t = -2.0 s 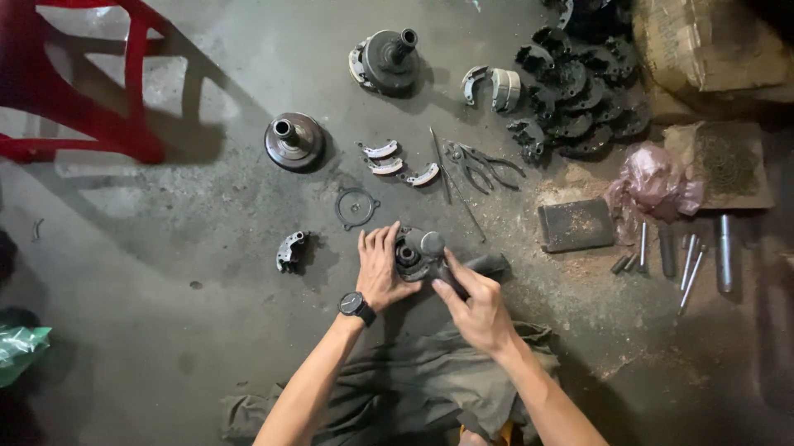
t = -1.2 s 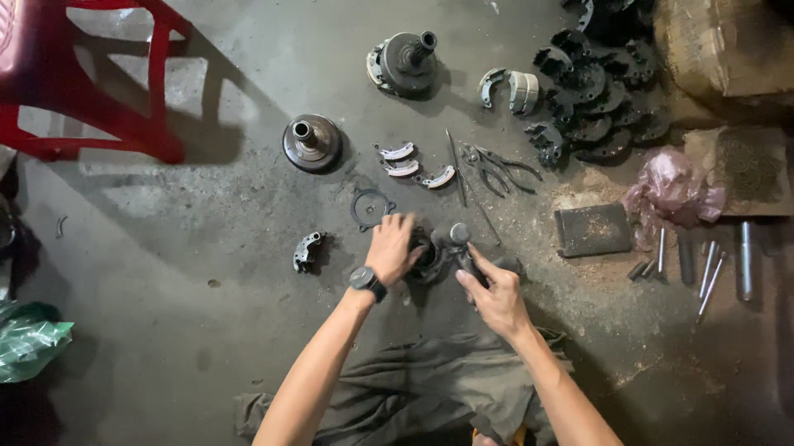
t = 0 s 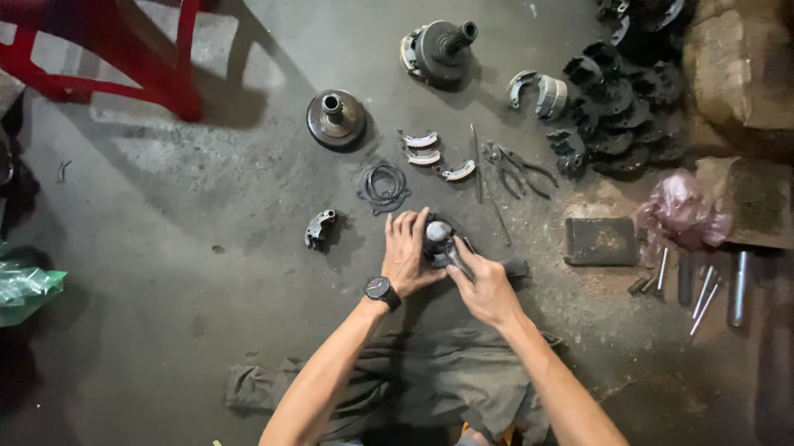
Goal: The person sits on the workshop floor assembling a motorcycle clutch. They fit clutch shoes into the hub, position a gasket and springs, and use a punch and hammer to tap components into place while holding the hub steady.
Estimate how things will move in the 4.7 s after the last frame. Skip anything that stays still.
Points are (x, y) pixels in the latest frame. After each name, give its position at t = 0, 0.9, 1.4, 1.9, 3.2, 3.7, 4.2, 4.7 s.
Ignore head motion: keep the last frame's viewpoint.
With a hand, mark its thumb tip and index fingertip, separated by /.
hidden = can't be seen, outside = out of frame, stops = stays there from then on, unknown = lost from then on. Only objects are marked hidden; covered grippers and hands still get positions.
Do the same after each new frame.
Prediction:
metal hammer: (450, 250) (455, 248) (511, 227) (538, 248) stops
round clutch hub plate: (434, 247) (440, 241) (440, 243) (438, 250) (449, 254) (461, 264) (445, 246) (458, 255)
worn dark clutch shoe: hidden hidden hidden (425, 231) (434, 240) (447, 248) (433, 240) (448, 235)
left hand: (447, 270)/(420, 208) (451, 268)/(433, 203) (432, 256)/(415, 199) (424, 242)/(414, 228) (430, 249)/(433, 245) (442, 254)/(443, 248) (436, 241)/(433, 239) (446, 242)/(445, 236)
right hand: (452, 268)/(458, 238) (461, 267)/(467, 233) (509, 243)/(528, 213) (456, 242)/(468, 216) (451, 238)/(451, 225) (466, 243)/(460, 235) (459, 227)/(467, 214) (475, 247)/(463, 245)

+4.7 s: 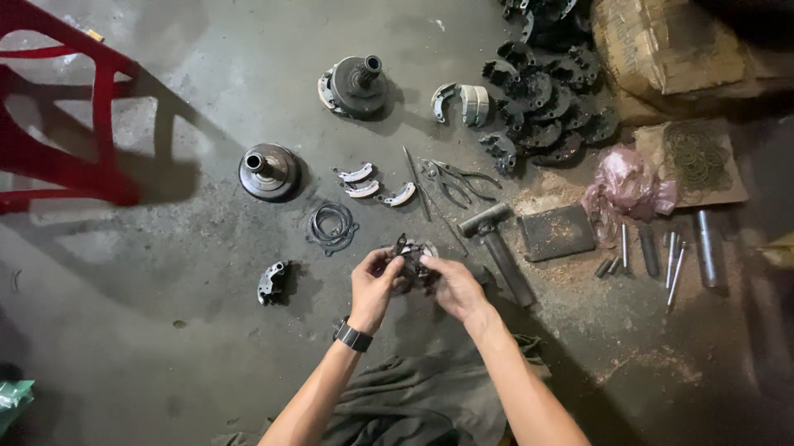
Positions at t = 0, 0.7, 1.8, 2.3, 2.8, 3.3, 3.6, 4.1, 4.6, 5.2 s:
round clutch hub plate: (414, 269) (384, 266) stops
worn dark clutch shoe: (399, 251) (338, 264) (357, 233) (372, 250) (349, 263) hidden hidden hidden hidden hidden
worn dark clutch shoe: (423, 263) (414, 242) (422, 278) (399, 257) (412, 258) (384, 266) (382, 267) (370, 268) (345, 254) (334, 257)
left hand: (398, 259)/(398, 253) (337, 272)/(332, 256) (360, 243)/(359, 241) (365, 264)/(369, 259) (352, 271)/(342, 256) (384, 281)/(383, 260) (380, 269)/(380, 255) (376, 267)/(371, 252) (358, 260)/(355, 243) (331, 257)/(336, 228)
right hand: (427, 258)/(417, 259) (412, 256)/(412, 251) (423, 260)/(416, 265) (395, 265)/(396, 257) (407, 269)/(414, 267) (397, 261)/(397, 262) (410, 246)/(405, 252) (393, 274)/(392, 278) (409, 205)/(411, 192) (405, 226)/(399, 215)

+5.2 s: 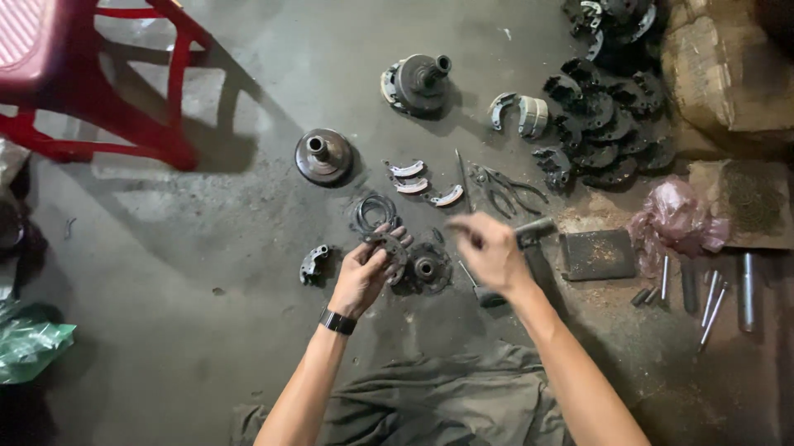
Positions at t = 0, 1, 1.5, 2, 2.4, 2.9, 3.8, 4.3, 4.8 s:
worn dark clutch shoe: hidden (393, 260) (398, 249) (378, 248) (371, 257) (397, 291) (380, 303) stops
worn dark clutch shoe: (391, 254) (389, 291) (386, 298) (382, 305) (382, 305) hidden hidden hidden hidden
thin metal rod: hidden hidden (504, 242) (493, 245) (449, 269) (447, 303) (497, 242) (456, 257) (481, 255)
left hand: (382, 252)/(387, 224) (395, 298)/(394, 276) (394, 272)/(393, 259) (380, 266)/(382, 238) (381, 265)/(384, 240) (401, 305)/(400, 283) (382, 260)/(376, 246) (386, 255)/(392, 237) (390, 254)/(387, 236)
right hand: (461, 233)/(457, 221) (406, 315)/(427, 305) (481, 234)/(475, 227) (465, 243)/(462, 231) (415, 274)/(414, 265) (403, 316)/(428, 297) (476, 238)/(476, 231) (419, 263)/(418, 256) (440, 253)/(457, 250)

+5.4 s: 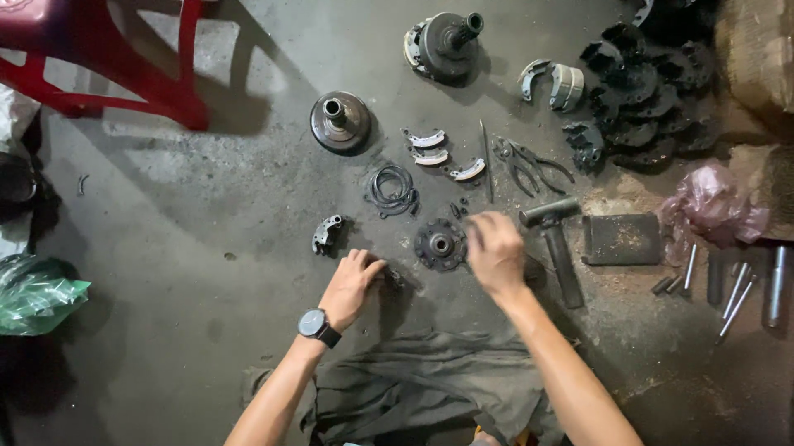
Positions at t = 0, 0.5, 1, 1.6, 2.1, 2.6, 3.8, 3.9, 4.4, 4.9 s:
round clutch hub plate: (440, 245) (440, 245) (440, 245) (440, 245) (440, 245) (440, 245) (440, 245) (440, 245) (423, 235) (417, 238)
white-lined clutch shoe: (468, 171) (468, 171) (468, 171) (468, 171) (468, 171) (468, 171) (468, 171) (454, 177) (462, 231) (453, 255)
worn dark clutch shoe: (395, 279) (386, 274) (426, 276) hidden hidden hidden hidden hidden hidden hidden
worn dark clutch shoe: hidden (375, 280) (405, 281) hidden hidden hidden hidden hidden hidden hidden
worn dark clutch shoe: (376, 266) (378, 268) (418, 274) hidden hidden hidden hidden hidden hidden hidden
left hand: (373, 287)/(384, 262) (360, 289)/(363, 267) (381, 239)/(379, 224) (386, 248)/(386, 238) (415, 253)/(419, 233) (419, 255)/(417, 239) (358, 234)/(338, 207) (371, 241)/(357, 212) (417, 265)/(412, 248) (414, 272)/(414, 258)
right hand: (470, 230)/(471, 219) (397, 280)/(393, 258) (405, 294)/(415, 263) outside (555, 167)/(556, 155) (493, 259)/(498, 250) (480, 210)/(473, 194) (474, 187)/(466, 168) (462, 246)/(468, 212) (452, 264)/(457, 232)

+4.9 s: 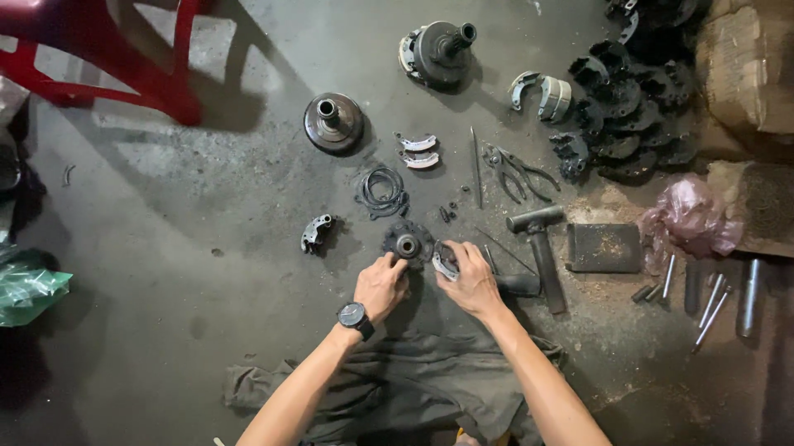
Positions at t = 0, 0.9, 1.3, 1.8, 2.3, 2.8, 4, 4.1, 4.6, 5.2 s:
round clutch hub plate: (407, 245) (407, 245) (408, 257) (418, 258) (409, 247) (414, 250) (422, 257) (423, 254) (412, 259) (412, 260)
white-lined clutch shoe: (443, 264) (427, 277) (412, 300) (412, 300) (410, 294) hidden (391, 242) (391, 241) (391, 230) (386, 230)
white-lined clutch shoe: (421, 160) (421, 160) (421, 160) (420, 177) (436, 254) (442, 285) (421, 288) stops
white-lined clutch shoe: (417, 142) (417, 142) (417, 142) (417, 142) (417, 142) (417, 142) (445, 216) (449, 246) (438, 276) (445, 287)
left hand: (403, 279)/(403, 266) (388, 264)/(387, 255) (388, 257)/(391, 243) (398, 259)/(383, 260) (414, 283)/(393, 274) (391, 271)/(380, 266) (386, 262)/(379, 236) (386, 262)/(381, 237) (384, 242)/(383, 222) (404, 277)/(410, 255)
right hand: (441, 272)/(447, 241) (425, 286)/(432, 256) (429, 252)/(431, 241) (425, 189)/(424, 172) (437, 268)/(435, 234) (443, 292)/(440, 258) (445, 230)/(447, 190) (454, 260)/(448, 221) (448, 294)/(436, 258) (455, 216)/(452, 207)

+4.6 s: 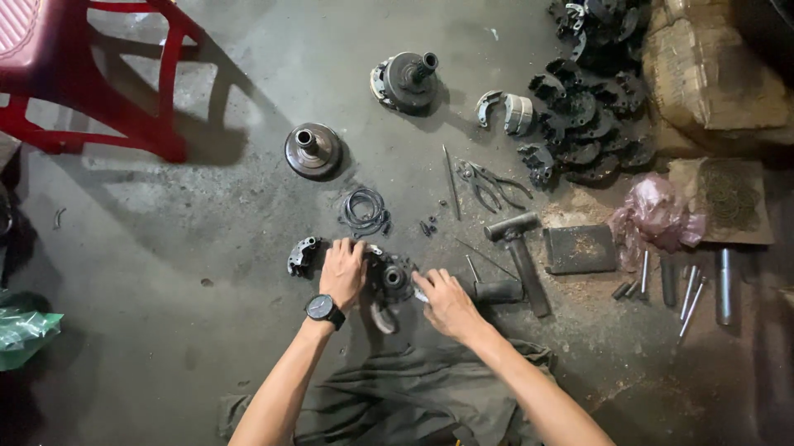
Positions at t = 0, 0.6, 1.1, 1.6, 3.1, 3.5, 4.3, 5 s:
round clutch hub plate: (393, 278) (392, 277) (389, 276) (390, 277) (401, 284) (407, 304) (403, 289) (394, 277)
white-lined clutch shoe: (371, 250) (366, 250) (366, 250) (366, 250) (389, 257) (388, 260) (387, 266) (395, 256)
white-lined clutch shoe: (419, 292) (428, 302) (428, 302) (417, 299) (429, 312) stops
small dark clutch spring: (426, 228) (424, 228) (395, 262) hidden (425, 274) (417, 275) (458, 252) (410, 268)
left hand: (365, 262)/(363, 243) (386, 296)/(390, 273) (382, 293)/(391, 273) (381, 294)/(391, 273) (390, 278)/(380, 257) (412, 271)/(420, 271) (394, 270)/(392, 251) (396, 286)/(385, 246)
right hand: (430, 309)/(416, 275) (431, 233)/(427, 224) (399, 269)/(401, 261) (406, 302)/(406, 250) (429, 277)/(428, 268) (423, 281)/(424, 272) (448, 260)/(451, 252) (415, 275)/(414, 266)

